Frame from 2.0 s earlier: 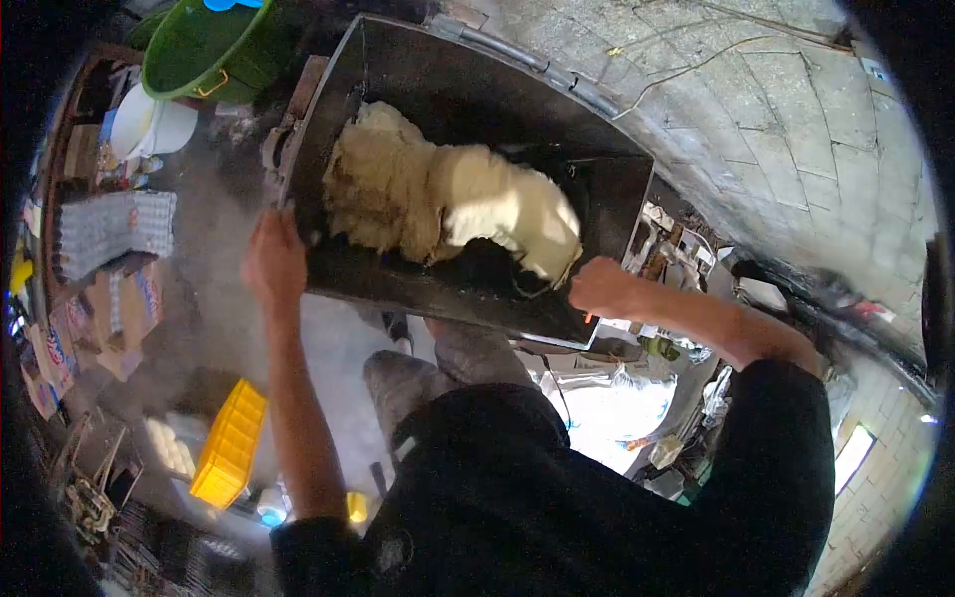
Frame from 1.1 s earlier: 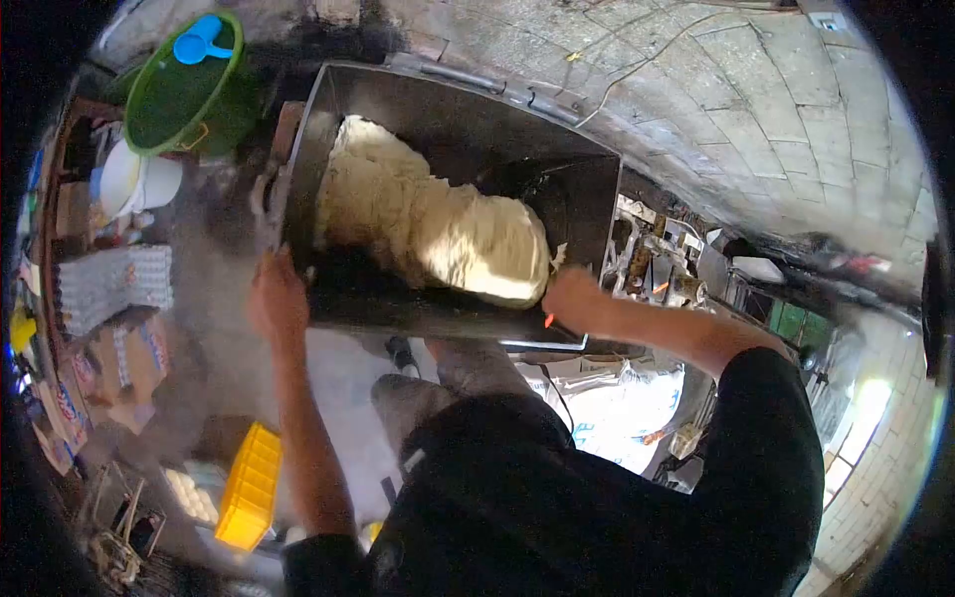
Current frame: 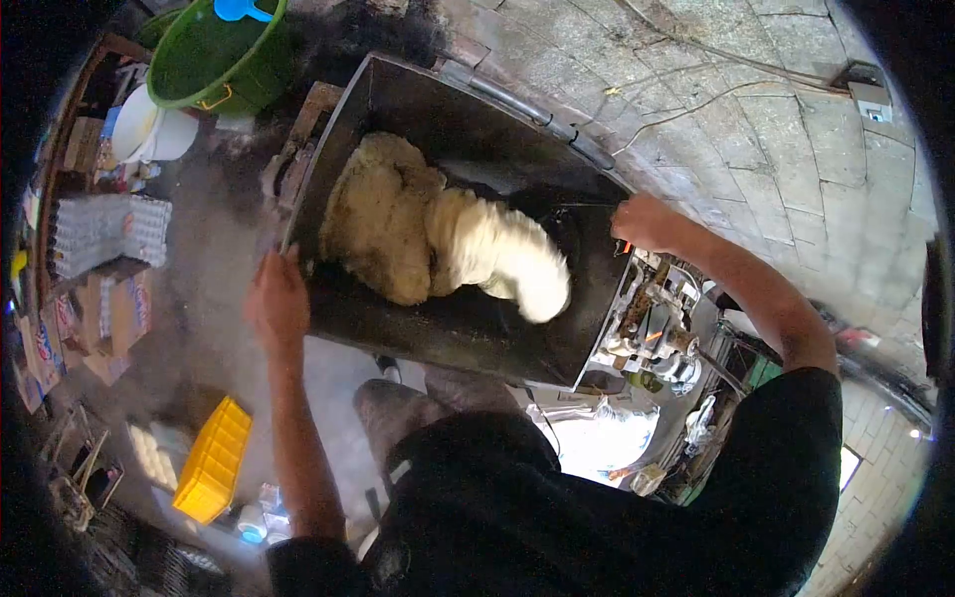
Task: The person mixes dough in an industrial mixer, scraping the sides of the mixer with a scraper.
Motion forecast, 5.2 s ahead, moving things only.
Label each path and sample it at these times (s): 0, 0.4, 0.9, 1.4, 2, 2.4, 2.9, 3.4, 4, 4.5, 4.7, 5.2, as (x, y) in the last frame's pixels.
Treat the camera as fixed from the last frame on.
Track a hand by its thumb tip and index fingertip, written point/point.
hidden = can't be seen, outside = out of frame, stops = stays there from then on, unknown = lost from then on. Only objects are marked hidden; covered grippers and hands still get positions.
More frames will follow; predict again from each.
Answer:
metal dough scraper with orange handle: (616, 239) (557, 230) (589, 233) (546, 204) (611, 209) (517, 193) (425, 247) (328, 263) (334, 245) (324, 262) (334, 237) (408, 154)
rectangular metal mixer tub: (455, 224) (454, 221) (483, 234) (479, 236) (477, 238) (477, 234) (469, 234) (455, 221) (455, 216) (472, 228) stops
left hand: (291, 252)/(281, 257) (290, 255)/(278, 252) (291, 253)/(281, 256) (299, 249)/(286, 264) (296, 253)/(277, 251) (299, 253)/(291, 263) (267, 250)/(278, 262) (256, 257)/(277, 253) (258, 256)/(276, 255) (259, 258)/(277, 258) (258, 257)/(279, 255) (264, 251)/(276, 265)
right hand: (629, 233)/(630, 231) (561, 228)/(559, 224) (595, 230)/(595, 223) (549, 200)/(551, 199) (617, 202)/(620, 203) (530, 183)/(530, 184) (421, 241)/(423, 235) (314, 263)/(327, 258) (332, 248)/(341, 240) (317, 274)/(331, 271) (326, 245)/(337, 237) (408, 161)/(418, 157)

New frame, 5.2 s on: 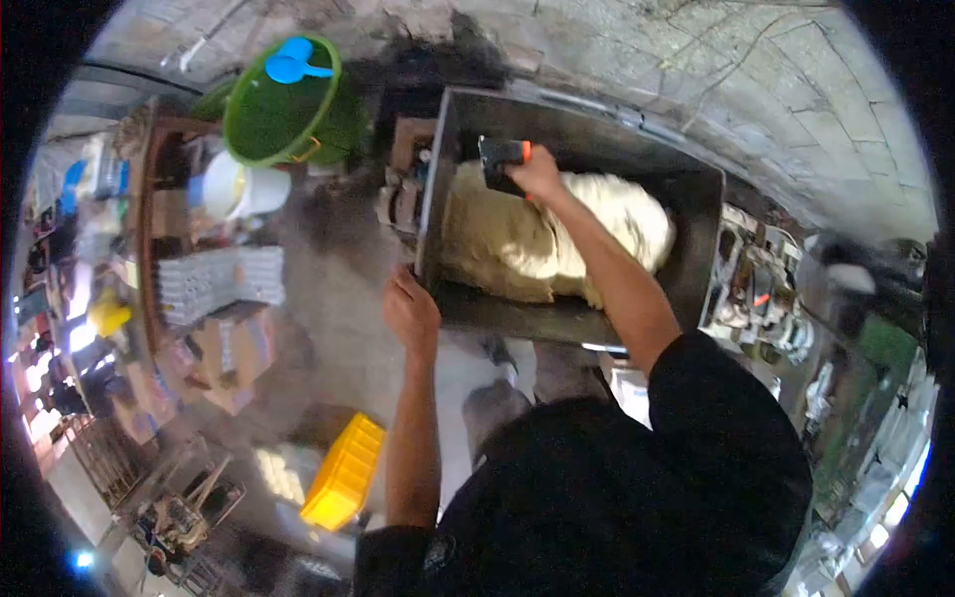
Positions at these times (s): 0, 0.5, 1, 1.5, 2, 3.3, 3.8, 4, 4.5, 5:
metal dough scraper with orange handle: (506, 166) (549, 290) (513, 194) (555, 283) (590, 203) (612, 292) (658, 310) (629, 323) (493, 258) (609, 207)
left hand: (403, 264)/(413, 276) (428, 257)/(417, 268) stops
right hand: (507, 171)/(515, 166) (551, 308)/(545, 287) (518, 218)/(531, 208) (564, 304)/(566, 295) (604, 223)/(600, 209) (619, 302)/(614, 295) (664, 314)/(654, 306) (636, 329)/(626, 322) (512, 269)/(506, 261) (606, 218)/(611, 208)

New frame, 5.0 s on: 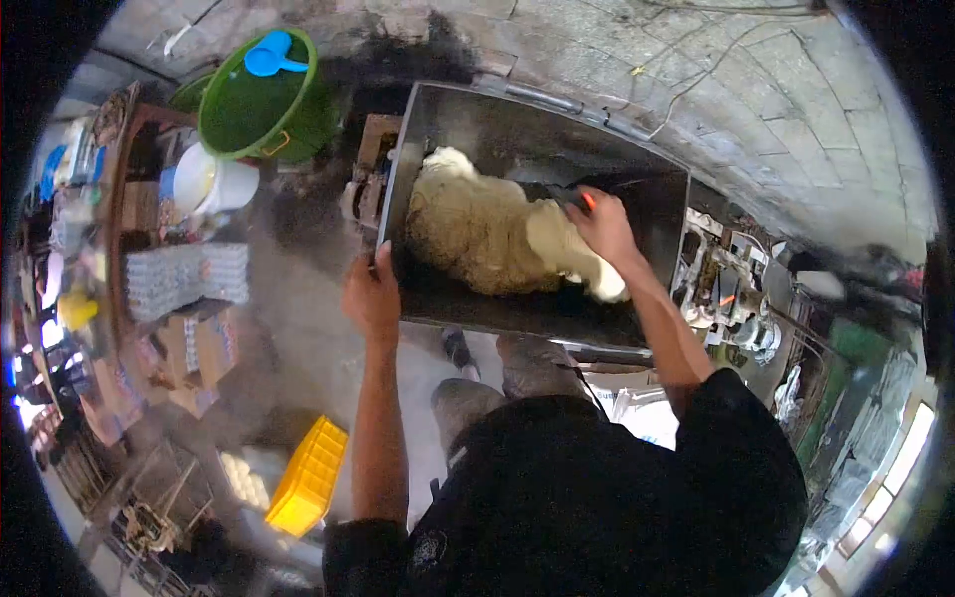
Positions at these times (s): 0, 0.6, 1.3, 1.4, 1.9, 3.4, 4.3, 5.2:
metal dough scraper with orange handle: (571, 201) (601, 228) (451, 112) (449, 109) (436, 147) (644, 178) (634, 185) (646, 254)
rectangular metal mixer tub: (537, 213) (541, 219) (536, 208) (534, 208) (526, 195) (542, 223) (543, 222) (546, 213)
right hand: (567, 212)/(573, 203) (587, 227)/(590, 223) (460, 104)/(461, 106) (461, 105)/(461, 107) (452, 133)/(452, 139) (639, 165)/(642, 165) (637, 176)/(638, 178) (658, 254)/(659, 250)

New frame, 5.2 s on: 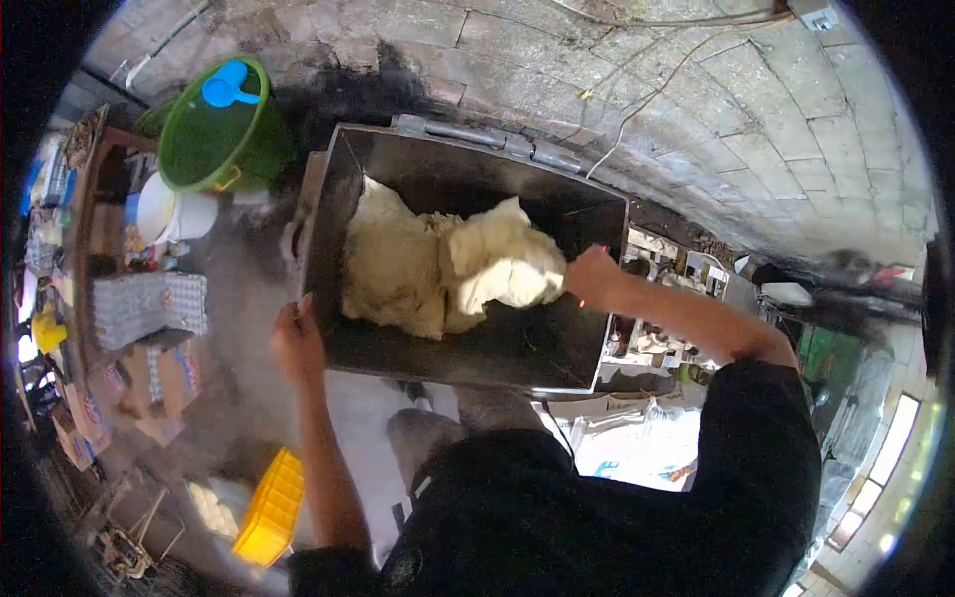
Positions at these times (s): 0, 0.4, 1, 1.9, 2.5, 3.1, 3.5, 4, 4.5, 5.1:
metal dough scraper with orange handle: (577, 291) (538, 240) (541, 356) (379, 307) (344, 315) (374, 264) (338, 215) (369, 178) (364, 160) (393, 198)
left hand: (307, 301)/(302, 312) (305, 299)/(303, 312) (307, 299)/(303, 310) (272, 312)/(293, 311) (255, 330)/(296, 309) (306, 302)/(299, 310) stops
right hand: (591, 291)/(593, 287) (546, 238)/(549, 235) (554, 361)/(539, 354) (377, 304)/(381, 306) (332, 314)/(345, 303) (374, 275)/(379, 258) (336, 221)/(349, 217) (367, 189)/(375, 187) (384, 146)/(389, 153) (401, 193)/(405, 192)

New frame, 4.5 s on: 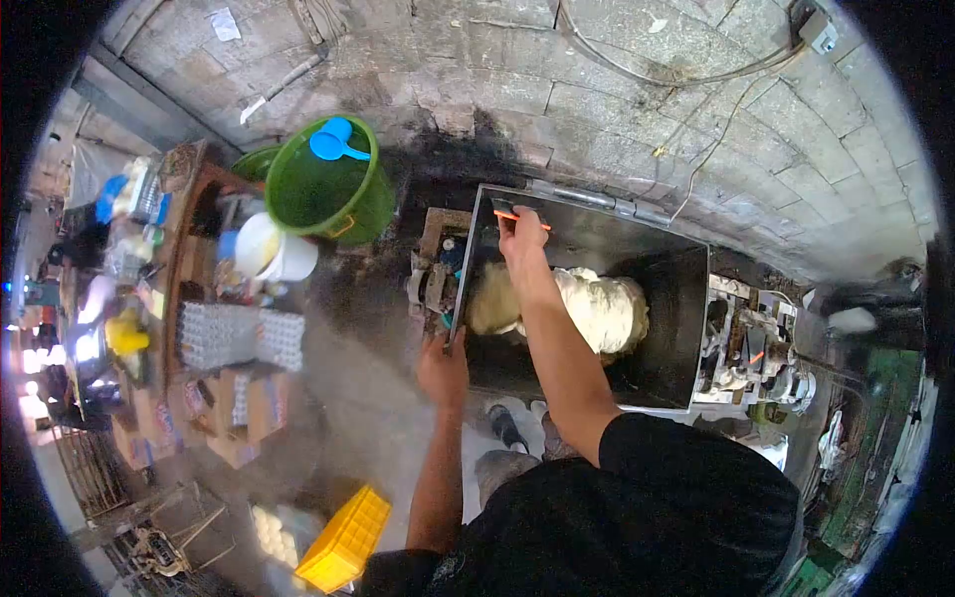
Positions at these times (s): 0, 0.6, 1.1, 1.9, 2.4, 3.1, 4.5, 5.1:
metal dough scraper with orange handle: (515, 215) (524, 250) (579, 309) (718, 334) (748, 338) (750, 346) stops
left hand: (459, 333)/(448, 338) (458, 333)/(447, 339) (461, 334)/(447, 338) (465, 336)/(447, 340) (479, 433)/(464, 427) (444, 485)/(439, 481) (161, 270)/(171, 266) (145, 202)/(152, 206)
right hand: (519, 205)/(521, 210) (524, 246)/(526, 246) (574, 308)/(586, 301) (726, 338)/(725, 334) (760, 348)/(766, 343) (694, 341)/(710, 318) (172, 227)/(173, 215) (163, 168)/(170, 168)

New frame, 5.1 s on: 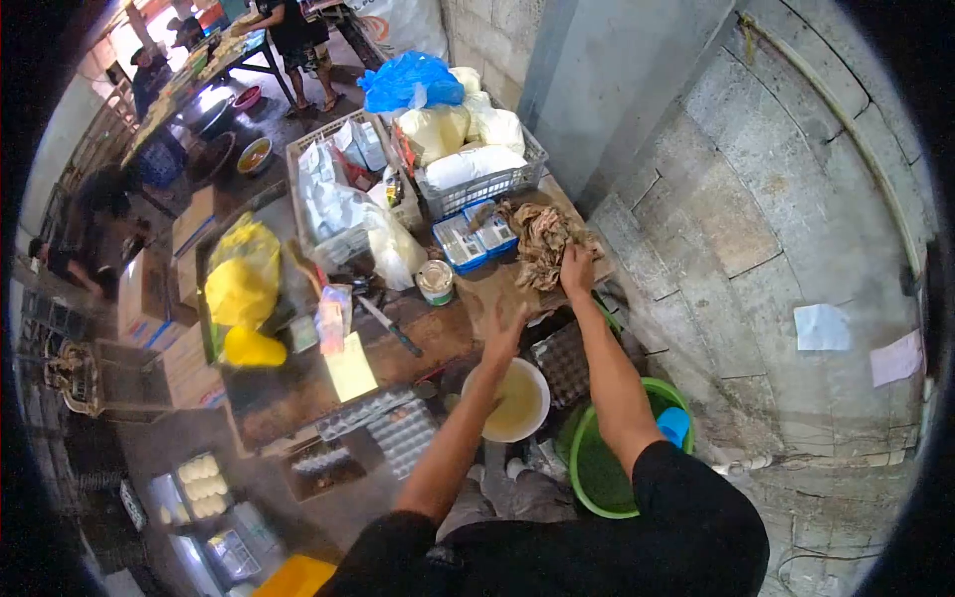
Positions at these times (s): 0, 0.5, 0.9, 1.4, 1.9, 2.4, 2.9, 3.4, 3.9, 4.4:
crumpled brown rag: (549, 243) (559, 201) (563, 210) (577, 207) (543, 264) (519, 326) hidden hidden hidden hidden
black-handled knife: (391, 327) (391, 327) (391, 327) (391, 327) (391, 327) (391, 327) (340, 447) (308, 545) outside outside
left hand: (524, 308)/(510, 301) (551, 210)/(541, 214) (570, 219)/(553, 211) (573, 209)/(565, 203) (491, 321)/(483, 333) (339, 581)/(349, 576) outside outside outside outside
right hand: (564, 247)/(563, 255) (579, 234)/(571, 216) (588, 237)/(573, 229) (583, 232)/(585, 211) (526, 259)/(538, 231) (477, 394)/(474, 384) (391, 361)/(391, 347) (345, 385)/(354, 371) outside outside

